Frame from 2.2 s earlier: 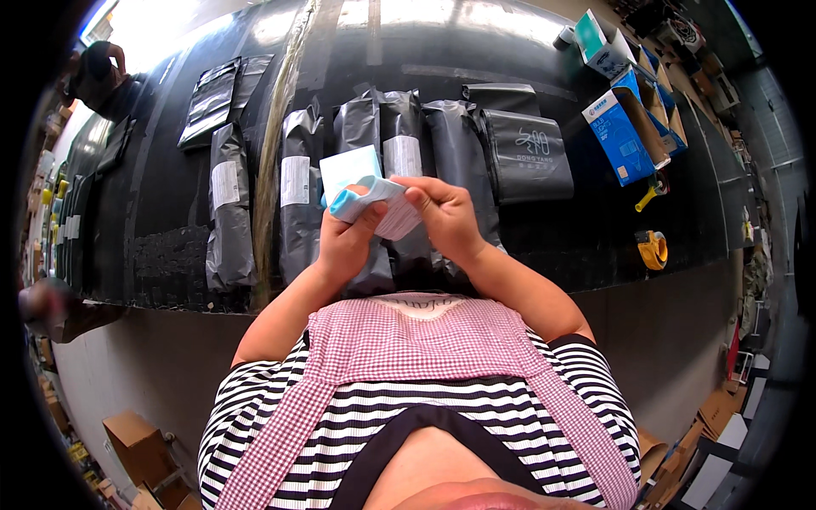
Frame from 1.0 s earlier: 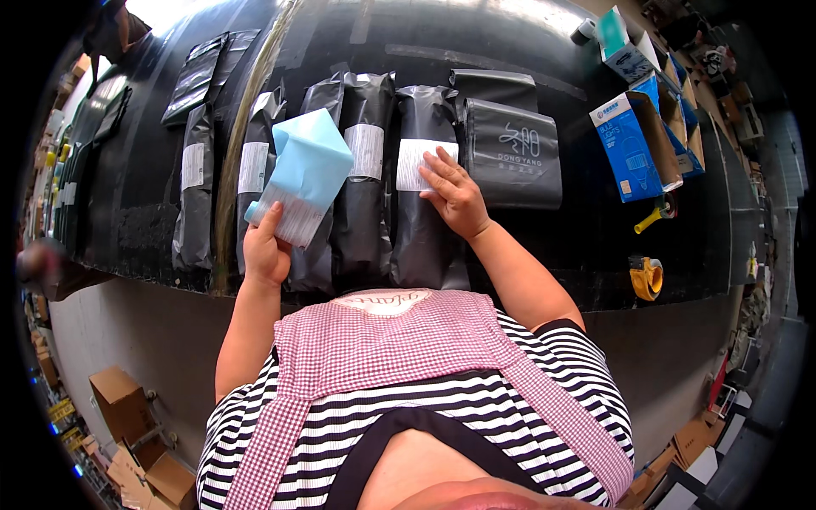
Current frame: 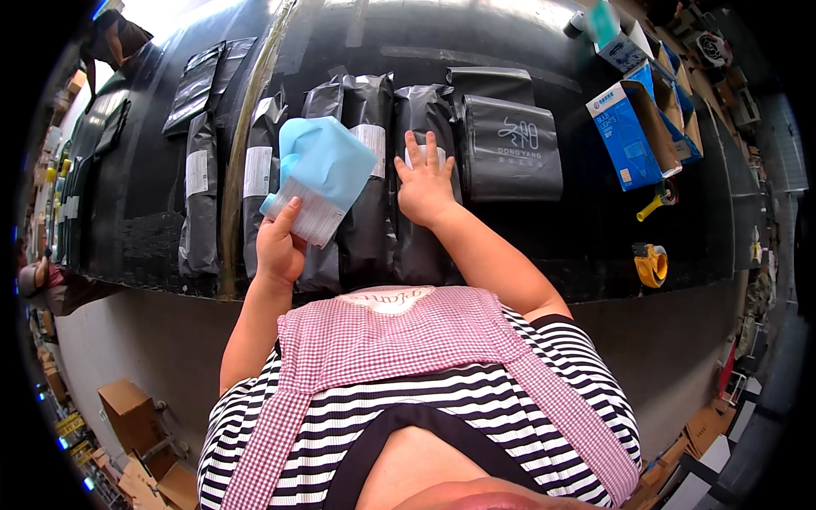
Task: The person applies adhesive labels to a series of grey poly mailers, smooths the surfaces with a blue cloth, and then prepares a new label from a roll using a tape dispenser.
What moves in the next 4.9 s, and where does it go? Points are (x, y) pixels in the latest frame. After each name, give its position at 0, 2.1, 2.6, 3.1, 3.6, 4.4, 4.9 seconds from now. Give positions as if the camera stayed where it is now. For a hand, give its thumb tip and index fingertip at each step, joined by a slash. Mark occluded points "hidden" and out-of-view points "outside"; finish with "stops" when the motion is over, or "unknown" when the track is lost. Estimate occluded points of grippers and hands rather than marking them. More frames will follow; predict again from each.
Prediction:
white shipping label: (425, 162) (415, 144) stops
small roll of shipping labels: (298, 214) (209, 299) (278, 270) (269, 275) (253, 256) (591, 243) (669, 266)
light blue backing paper strip: (326, 156) (278, 283) (334, 257) (326, 271) (329, 269) (497, 322) (551, 332)
left hand: (292, 199)/(296, 188) (208, 287)/(221, 248) (272, 247)/(291, 216) (277, 245)/(291, 237) (261, 222)/(274, 224) (584, 224)/(585, 218) (661, 257)/(666, 249)
right hand: (407, 186)/(401, 162) (250, 268)/(245, 242) (325, 244)/(330, 233) (301, 256)/(315, 257) (335, 252)/(346, 254) (483, 362)/(485, 354) (537, 359)/(532, 357)

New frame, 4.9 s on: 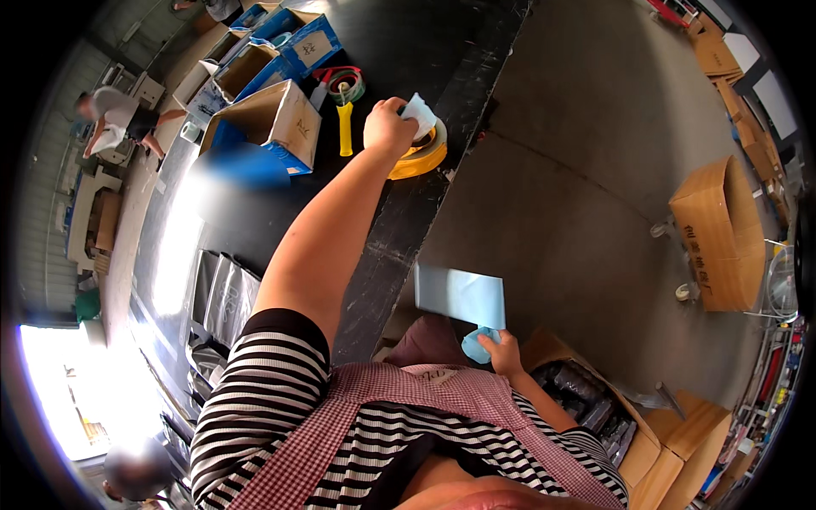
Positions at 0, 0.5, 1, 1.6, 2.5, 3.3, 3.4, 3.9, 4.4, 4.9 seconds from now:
light blue backing paper strip: (464, 301) (481, 277) (488, 276) (453, 279) hidden hidden hidden hidden hidden hidden
left hand: (409, 124)/(404, 109) (408, 126)/(397, 115) (421, 129)/(424, 121) (369, 174)/(364, 150) (307, 472)/(298, 464) outside outside outside outside outside
right hand: (481, 336)/(482, 332) (485, 322)/(484, 322) (486, 326)/(487, 323) (463, 304)/(465, 304) (435, 335)/(436, 330) (338, 436)/(340, 432) (335, 436)/(338, 433) outside outside outside

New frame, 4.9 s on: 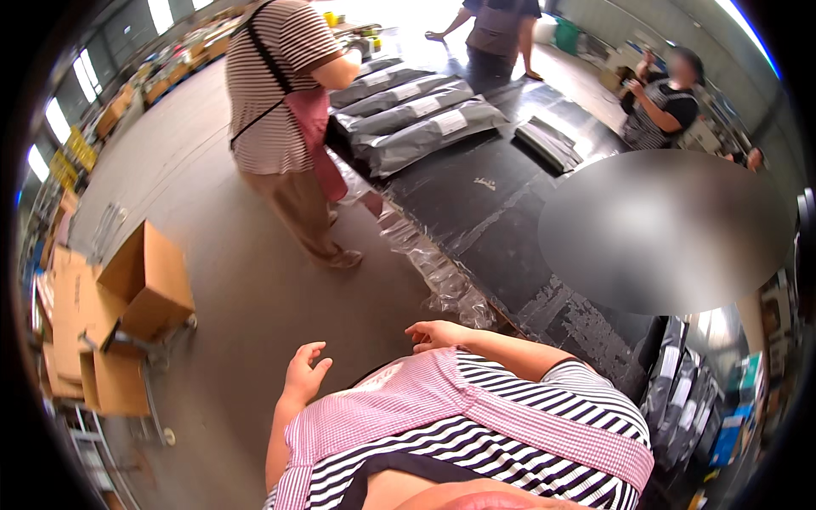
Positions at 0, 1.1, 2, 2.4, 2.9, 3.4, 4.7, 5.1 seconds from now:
blue-backed barcode label strip: hidden hidden hidden hidden hidden (285, 79) (298, 68) (297, 67)
left hand: (331, 362)/(324, 345) (189, 303)/(187, 301) (189, 215)/(188, 217) (232, 107)/(236, 103) (267, 88)/(273, 82) stops
right hand: (416, 350)/(409, 332) (231, 231)/(234, 228) (230, 134)/(234, 136) (240, 114)/(246, 113) (280, 80)/(284, 80) (289, 77)/(294, 77) stops

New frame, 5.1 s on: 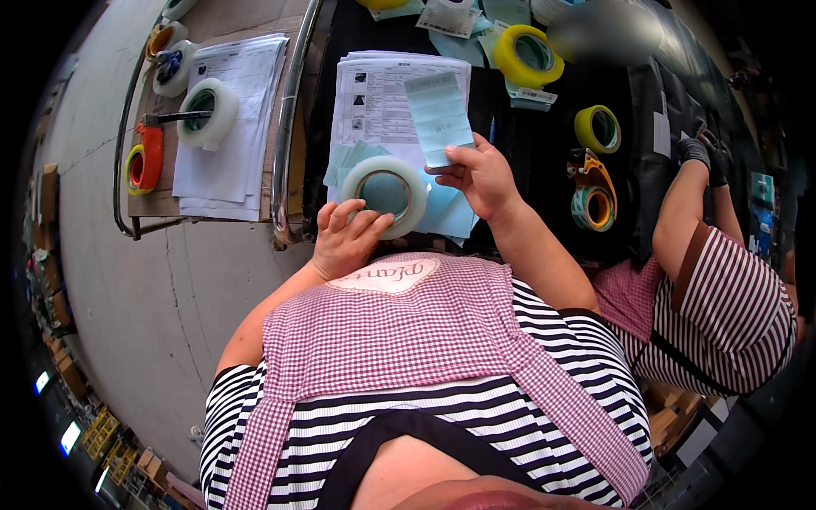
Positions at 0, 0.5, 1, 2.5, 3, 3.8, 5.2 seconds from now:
blue-backed barcode label strip: (440, 117) (501, 108) (509, 112) (500, 115) (499, 115) (497, 115) (530, 190)
right hand: (450, 146)/(442, 137) (499, 138)/(495, 125) (507, 142)/(503, 129) (500, 144)/(496, 133) unknown

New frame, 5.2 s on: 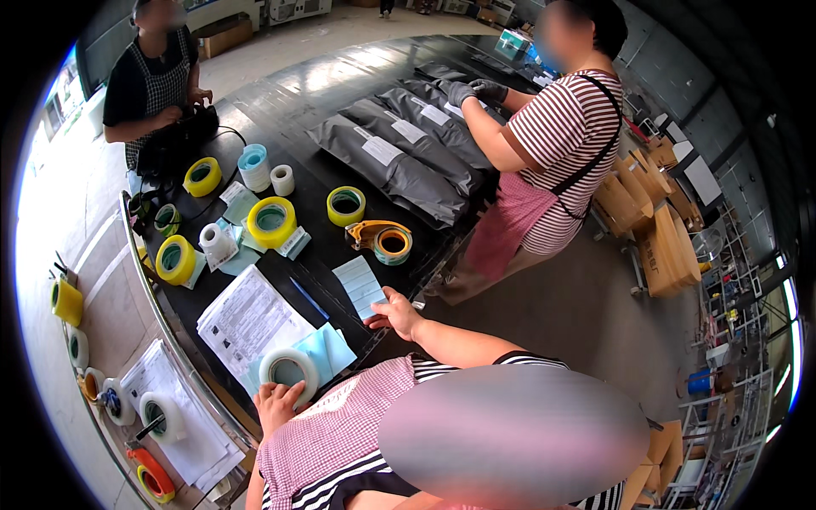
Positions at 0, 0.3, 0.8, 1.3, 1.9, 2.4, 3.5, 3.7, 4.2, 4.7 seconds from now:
blue-backed barcode label strip: (361, 286) (360, 288) (358, 290) (359, 292) (358, 291) (358, 291) (357, 292) (357, 295) (356, 290) (358, 305)

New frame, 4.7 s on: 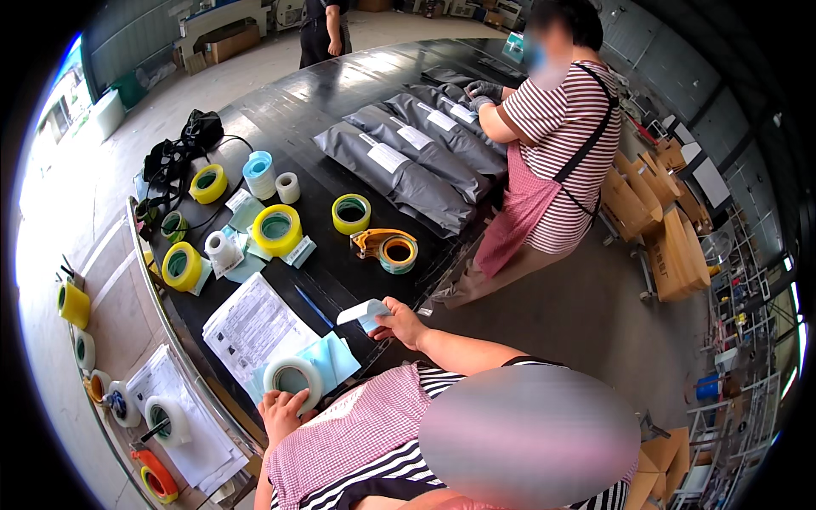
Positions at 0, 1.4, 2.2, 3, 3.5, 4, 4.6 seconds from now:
clear tape roll: (293, 382) (293, 384) (294, 385) (273, 389) stops
blue-backed barcode label strip: (363, 314) (363, 302) (361, 298) (321, 328) (291, 363) (286, 374) (292, 369)
left hand: (314, 415)/(306, 393) (315, 414)/(306, 393) (315, 415)/(306, 391) (302, 395)/(297, 383) (297, 389)/(305, 372) (304, 393)/(301, 372) (285, 381)/(286, 379)
right hand: (374, 316)/(375, 313) (375, 316)/(373, 311) (375, 316)/(371, 307) (342, 345)/(333, 338) (331, 363)/(325, 361) (320, 377)/(317, 377) (312, 402)/(303, 397)

